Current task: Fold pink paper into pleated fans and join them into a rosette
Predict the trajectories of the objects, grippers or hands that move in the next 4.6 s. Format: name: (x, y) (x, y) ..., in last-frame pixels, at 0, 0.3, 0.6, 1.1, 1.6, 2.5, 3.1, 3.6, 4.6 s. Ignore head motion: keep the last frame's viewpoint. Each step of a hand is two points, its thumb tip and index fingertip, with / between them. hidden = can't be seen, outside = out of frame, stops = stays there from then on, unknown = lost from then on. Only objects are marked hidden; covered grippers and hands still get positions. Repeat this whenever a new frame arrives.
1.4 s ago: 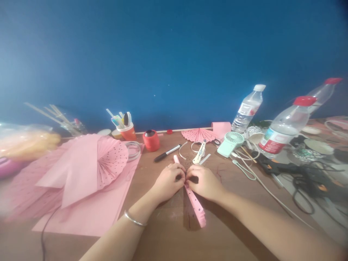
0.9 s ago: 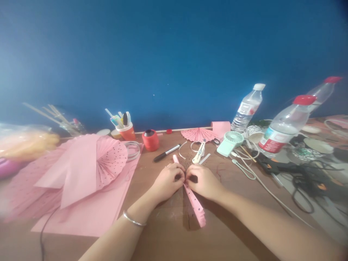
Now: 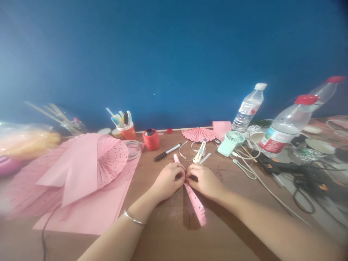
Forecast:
right hand: (188, 178)/(187, 181) (190, 179)/(186, 181) (190, 179)/(188, 181) (188, 181)/(188, 183) (190, 179)/(189, 182) (190, 176)/(188, 179) (189, 179)/(188, 181) (189, 179)/(189, 181) (199, 178)/(197, 180)

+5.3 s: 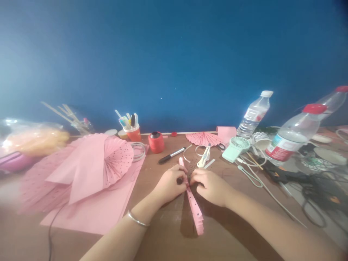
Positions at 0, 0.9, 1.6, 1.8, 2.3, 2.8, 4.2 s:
left hand: (184, 184)/(186, 187) (184, 184)/(186, 187) (184, 186)/(187, 189) (184, 186)/(187, 189) (183, 186)/(183, 190) (178, 177)/(179, 184) (182, 186)/(187, 188)
right hand: (199, 186)/(191, 189) (194, 188)/(191, 191) (194, 185)/(194, 188) (194, 186)/(192, 186) (195, 190)/(192, 194) (196, 190)/(187, 193) (189, 189)/(188, 188)

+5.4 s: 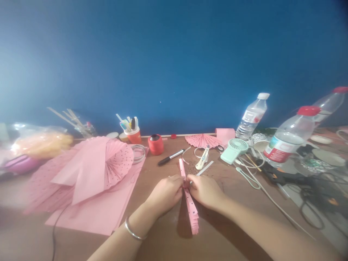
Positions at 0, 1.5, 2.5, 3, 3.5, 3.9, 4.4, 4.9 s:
pleated pink paper strip: (188, 194) (186, 194) (188, 195) (193, 189) (186, 182) (187, 183) stops
left hand: (179, 188)/(185, 189) (178, 188)/(184, 190) (180, 189)/(185, 189) (182, 187)/(185, 180) (181, 186)/(185, 186) (181, 183)/(184, 185) (183, 181)/(187, 182) (184, 182)/(188, 183)
right hand: (192, 187)/(187, 187) (188, 184)/(191, 187) (189, 184)/(189, 186) (192, 180)/(190, 182) stops

